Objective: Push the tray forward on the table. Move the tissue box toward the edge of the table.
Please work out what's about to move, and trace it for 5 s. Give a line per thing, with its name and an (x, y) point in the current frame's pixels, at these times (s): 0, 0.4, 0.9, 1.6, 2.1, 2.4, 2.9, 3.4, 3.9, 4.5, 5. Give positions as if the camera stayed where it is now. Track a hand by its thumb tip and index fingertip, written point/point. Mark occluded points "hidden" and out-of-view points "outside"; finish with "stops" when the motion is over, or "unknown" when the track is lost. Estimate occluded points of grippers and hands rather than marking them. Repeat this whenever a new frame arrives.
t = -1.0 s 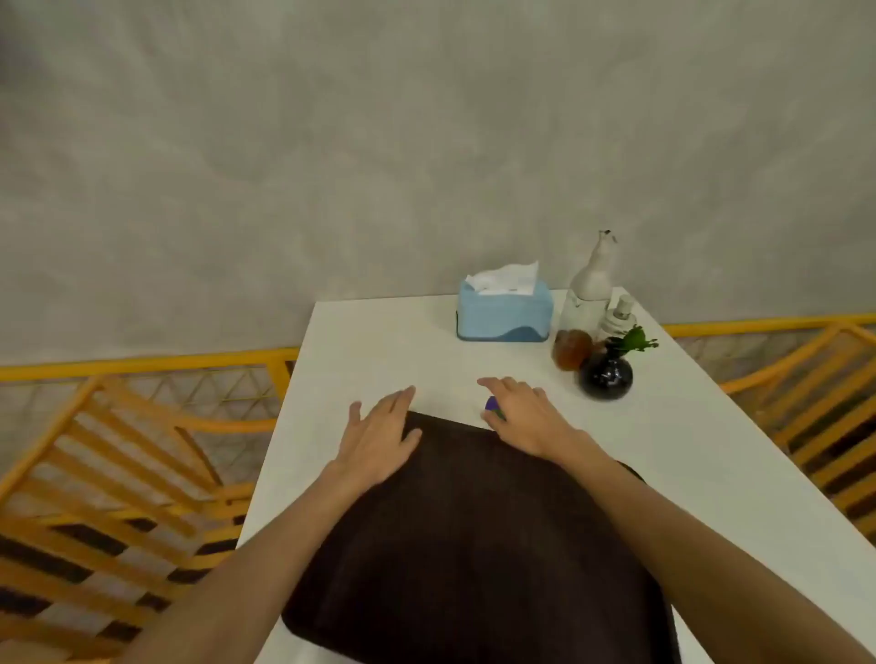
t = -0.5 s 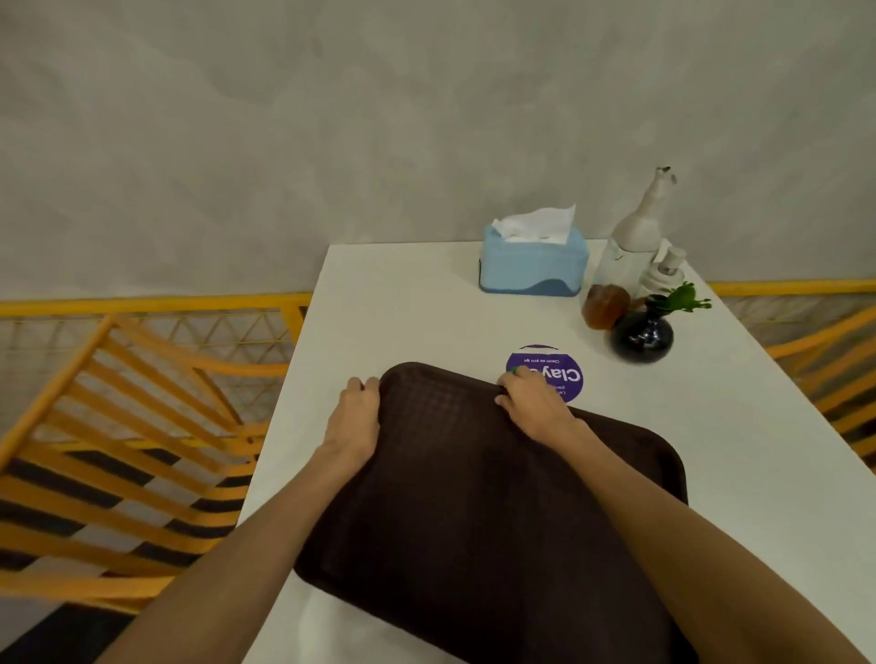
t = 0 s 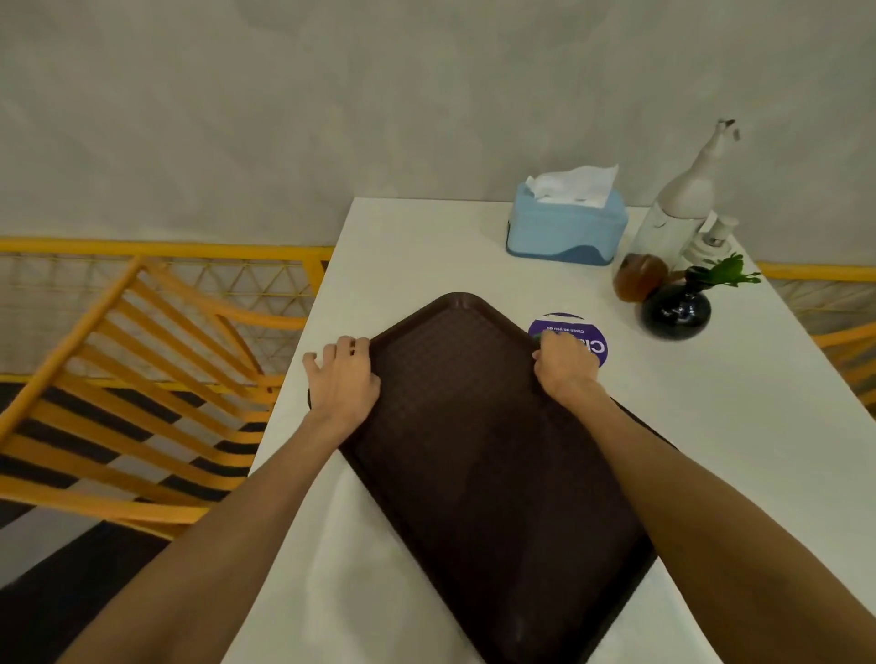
dark brown tray: (495, 459) (462, 423) (432, 410) (425, 399) (429, 409) (407, 404) stops
light blue tissue box: (567, 224) (567, 224) (567, 224) (567, 224) (567, 224) (567, 224) (567, 224) (558, 210) (481, 219) (397, 203) (386, 195)
left hand: (369, 371)/(362, 342) (357, 409)/(331, 389) (319, 389)/(311, 371) (303, 365)/(301, 346) (313, 346)/(300, 313) (389, 285)/(380, 247) (510, 205)/(490, 203) (531, 194)/(517, 202) (449, 209)/(442, 213) (362, 191)/(358, 193) (355, 184)/(352, 186)
right hand: (539, 353)/(546, 342) (538, 354)/(550, 347) (516, 367)/(531, 360) (500, 371)/(511, 371) (511, 361)/(524, 359) (539, 301)/(549, 291) (584, 219)/(621, 208) (587, 196)/(609, 198) (507, 208)/(531, 209) (419, 192)/(442, 191) (409, 183)/(430, 185)

